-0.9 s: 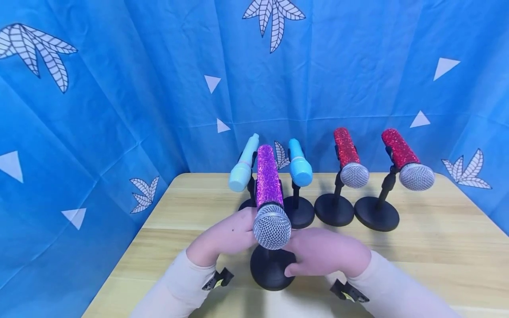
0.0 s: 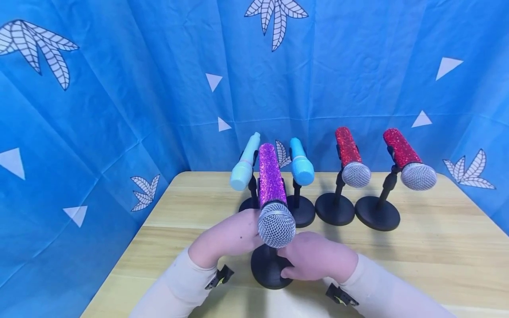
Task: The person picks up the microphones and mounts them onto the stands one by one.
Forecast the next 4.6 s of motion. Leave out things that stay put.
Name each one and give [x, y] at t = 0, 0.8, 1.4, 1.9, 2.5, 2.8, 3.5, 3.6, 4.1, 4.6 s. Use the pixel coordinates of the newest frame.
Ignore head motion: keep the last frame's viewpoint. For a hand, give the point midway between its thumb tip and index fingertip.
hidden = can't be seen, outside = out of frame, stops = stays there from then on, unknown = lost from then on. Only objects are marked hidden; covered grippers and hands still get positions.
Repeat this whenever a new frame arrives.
purple glitter microphone with black stand: [274, 209] [279, 210] [272, 218] [275, 219] [269, 223] stops

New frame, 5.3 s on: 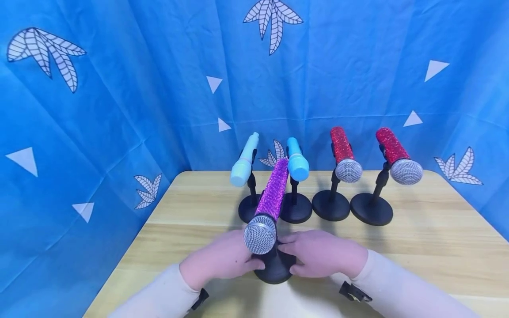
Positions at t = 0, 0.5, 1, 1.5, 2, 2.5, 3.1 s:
purple glitter microphone with black stand: [267, 216] [282, 240] [290, 245] [271, 231] [247, 217] [209, 198] [204, 174]
left hand: [264, 256] [268, 296] [278, 309] [267, 301] [242, 280] [215, 245] [209, 217]
right hand: [282, 260] [293, 283] [284, 290] [258, 272] [258, 272] [224, 242] [217, 218]

